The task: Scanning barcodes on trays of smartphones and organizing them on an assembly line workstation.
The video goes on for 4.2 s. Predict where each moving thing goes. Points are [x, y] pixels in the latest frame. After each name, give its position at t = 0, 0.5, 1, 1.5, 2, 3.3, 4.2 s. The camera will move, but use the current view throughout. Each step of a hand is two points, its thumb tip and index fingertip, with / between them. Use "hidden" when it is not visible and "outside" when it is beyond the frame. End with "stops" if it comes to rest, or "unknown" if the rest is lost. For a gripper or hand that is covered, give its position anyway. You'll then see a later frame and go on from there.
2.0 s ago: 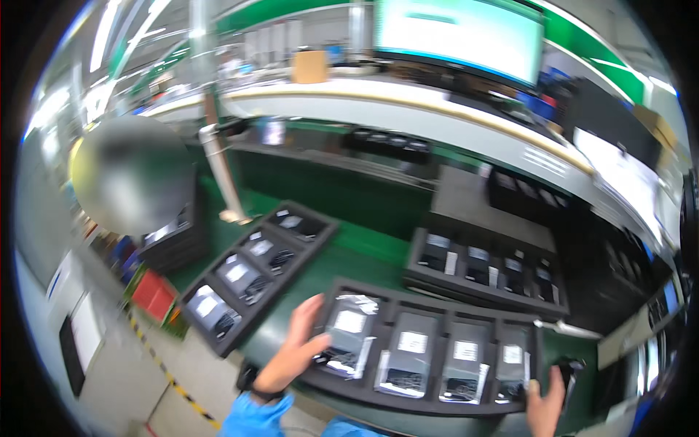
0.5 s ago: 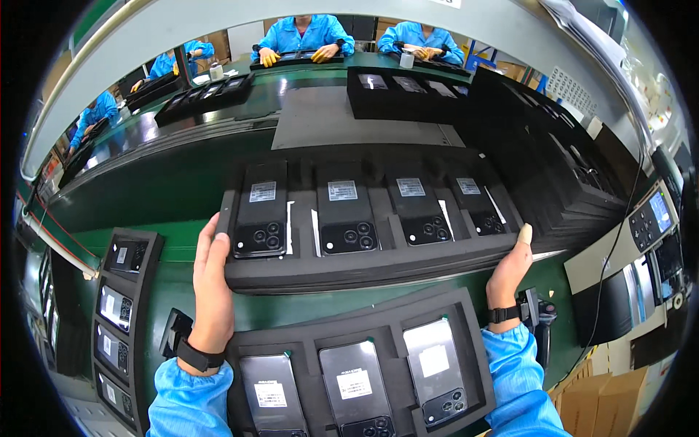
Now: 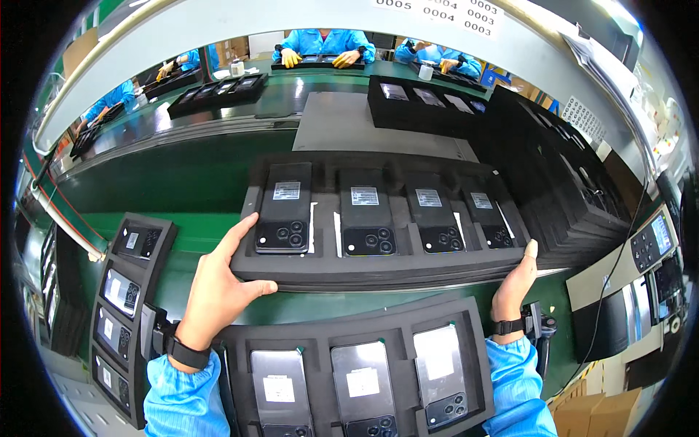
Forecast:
stack of black foam phone trays: [380, 224] [386, 223] [386, 221] [377, 194] [385, 150] [388, 140] [388, 140]
black foam tray of four phones: [349, 374] [349, 374] [349, 374] [349, 374] [349, 374] [335, 369] [321, 367]
black handheld barcode scanner: [545, 333] [545, 333] [545, 333] [545, 333] [545, 333] [545, 333] [530, 339]
left hand: [272, 289]/[254, 217] [276, 283]/[255, 213] [292, 272]/[244, 208] [275, 252]/[225, 211] [297, 259]/[256, 220] [108, 296]/[104, 303] [434, 336]/[437, 317]
right hand: [534, 243]/[517, 237] [530, 246]/[547, 234] [445, 281]/[407, 293] [393, 181]/[371, 225] [417, 144]/[419, 162] [476, 346]/[486, 313] [522, 358]/[545, 323]

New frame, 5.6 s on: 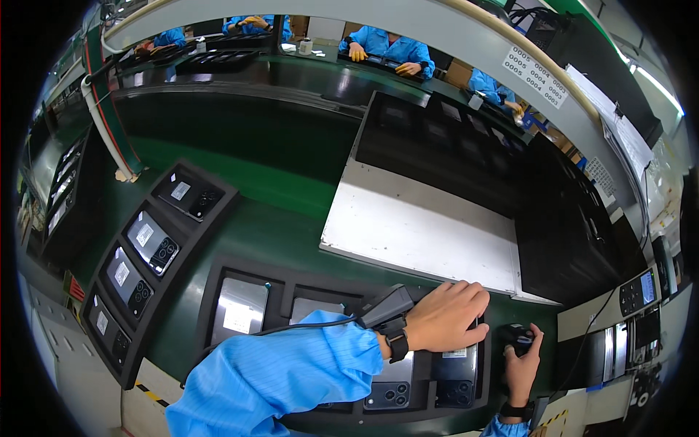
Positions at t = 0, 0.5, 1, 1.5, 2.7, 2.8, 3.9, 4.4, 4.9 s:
smartphone with barcode sticker: [458, 366] [466, 359] [458, 352] [455, 366] [458, 365] [457, 366] [455, 364] [466, 367] [461, 359]
left hand: [480, 329]/[472, 312] [485, 324]/[481, 310] [478, 319]/[474, 309] [478, 327]/[473, 314] [474, 327]/[474, 310] [474, 328]/[474, 310] [475, 324]/[476, 305] [468, 324]/[464, 303] [435, 333]/[441, 304]
right hand: [511, 349]/[532, 324] [516, 342]/[536, 322] [508, 341]/[531, 321] [511, 345]/[530, 322] [508, 345]/[530, 323] [507, 346]/[529, 323] [581, 350]/[571, 360] [470, 381]/[479, 388] [517, 355]/[540, 332]

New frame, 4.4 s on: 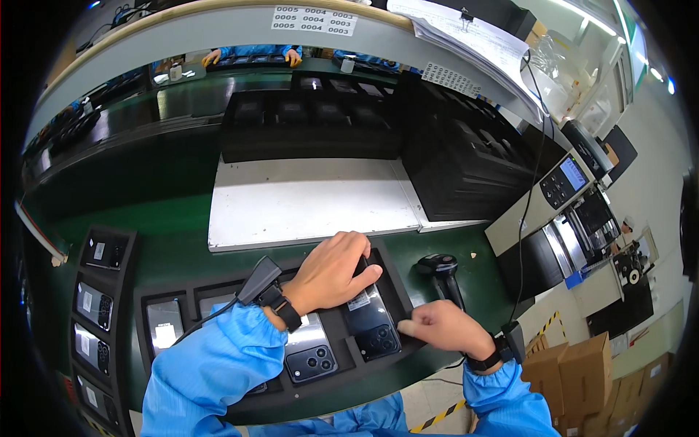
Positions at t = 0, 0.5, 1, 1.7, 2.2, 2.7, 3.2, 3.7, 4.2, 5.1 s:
black handheld barcode scanner: [441, 275] [452, 267] [348, 337] [434, 290] [434, 269] [443, 276] [447, 280] [431, 264] [423, 262] [433, 327]
smartphone with barcode sticker: [369, 315] [355, 310] stops
smartphone with barcode sticker: [307, 345] [307, 345] [307, 345] [308, 343] [295, 328] [298, 333] [302, 335] [295, 340] [292, 340] [300, 333]
left hand: [372, 272]/[361, 254] [342, 292]/[338, 263] [303, 301]/[298, 276] [323, 298]/[318, 275] [317, 282]/[304, 266] [314, 286]/[303, 269] [318, 289]/[307, 270] [308, 300]/[295, 277] [307, 303]/[293, 281] [314, 282]/[301, 268]
right hand: [406, 326]/[423, 330] [449, 285]/[466, 255] [352, 360]/[364, 309] [434, 295]/[447, 261] [440, 272]/[450, 248] [438, 275]/[450, 249] [442, 276]/[454, 250] [440, 280]/[453, 253] [439, 281]/[451, 254] unknown

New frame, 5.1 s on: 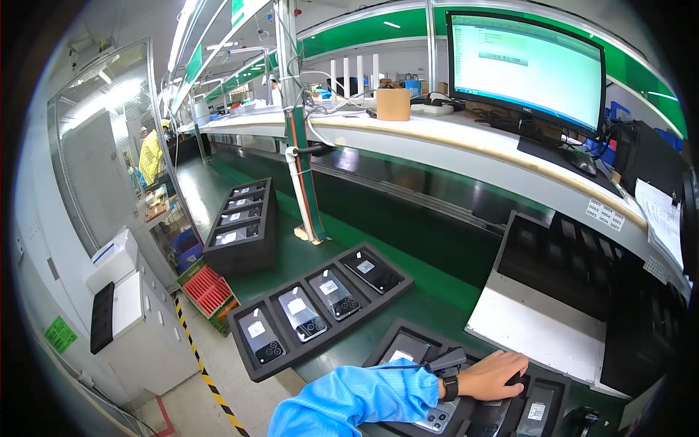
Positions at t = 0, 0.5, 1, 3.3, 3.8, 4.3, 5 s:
smartphone with barcode sticker: [439, 413] [439, 413] [439, 413] [445, 401] stops
left hand: [519, 388]/[517, 375] [522, 386]/[521, 373] [523, 391]/[522, 377] [490, 367]/[483, 362] [481, 360]/[481, 357] [480, 361]/[481, 358] unknown

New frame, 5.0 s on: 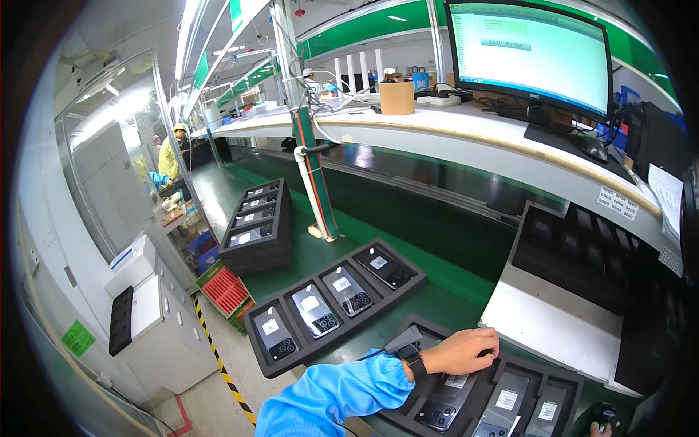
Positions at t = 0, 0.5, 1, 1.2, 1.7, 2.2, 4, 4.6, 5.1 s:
black handheld barcode scanner: [601, 417] [601, 417] [610, 420] [596, 425] [596, 425] [596, 425] [525, 412] [596, 425] [600, 421]
smartphone with barcode sticker: [446, 395] [447, 396] [448, 398] [446, 396] [457, 381] [452, 390] stops
smartphone with barcode sticker: [408, 342] [408, 342] [408, 342] [408, 342] [408, 342] [408, 342] [408, 342] [398, 372] [403, 368]
white printed label: hidden hidden hidden hidden hidden [494, 403] hidden [463, 414] [463, 414]
right hand: [595, 421]/[594, 426] [596, 421]/[596, 423] [612, 420]/[625, 414] unknown

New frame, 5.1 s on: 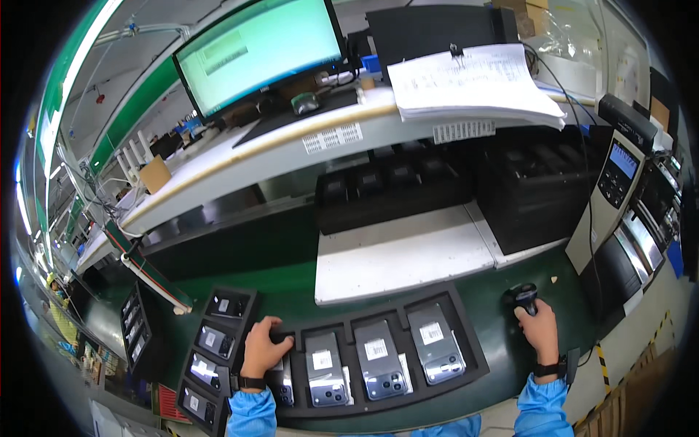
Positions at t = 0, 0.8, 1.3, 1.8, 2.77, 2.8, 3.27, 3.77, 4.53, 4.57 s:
black foam tray of four phones: [352, 361] [352, 361] [352, 361] [352, 361] [352, 361] [352, 361] [352, 361] [353, 366] [353, 342] [354, 337]
smartphone with barcode sticker: [435, 343] [435, 343] [435, 343] [435, 343] [435, 343] [435, 343] [435, 343] [429, 345] [435, 321] [435, 315]
smartphone with barcode sticker: [379, 359] [379, 359] [379, 359] [379, 359] [379, 359] [379, 359] [379, 359] [376, 364] [380, 340] [380, 335]
smartphone with barcode sticker: [324, 369] [324, 369] [324, 369] [324, 369] [324, 369] [324, 369] [324, 369] [319, 374] [322, 350] [322, 346]
smartphone with barcode sticker: [281, 377] [285, 378] [279, 383] [280, 380] [282, 381] [280, 383] [274, 382] [275, 384] [274, 352] [275, 348]
white printed label: [405, 373] [405, 373] [405, 373] [405, 373] [405, 373] [405, 373] [401, 374] [397, 375] [406, 350] [407, 344]
white printed label: [347, 383] [347, 383] [347, 383] [347, 383] [347, 383] [347, 383] [346, 385] [345, 387] [344, 365] [344, 359]
white printed label: hidden hidden hidden hidden [570, 273] [552, 273] [294, 385] [305, 390] [290, 367] [291, 363]
left hand: [291, 340]/[279, 324] [298, 340]/[284, 326] [289, 340]/[276, 340] [292, 339]/[284, 332] [294, 338]/[287, 331] [292, 338]/[286, 330] [284, 333]/[286, 321] [291, 336]/[282, 321] [244, 368]/[246, 357] [245, 363]/[247, 351]
right hand: [519, 312]/[526, 313] [523, 311]/[527, 313] [522, 314]/[526, 315] [537, 304]/[557, 278] [561, 280]/[561, 286] [547, 280]/[547, 293] [297, 392]/[321, 399] [443, 333]/[451, 326] [471, 339]/[485, 313] [474, 330]/[485, 307]

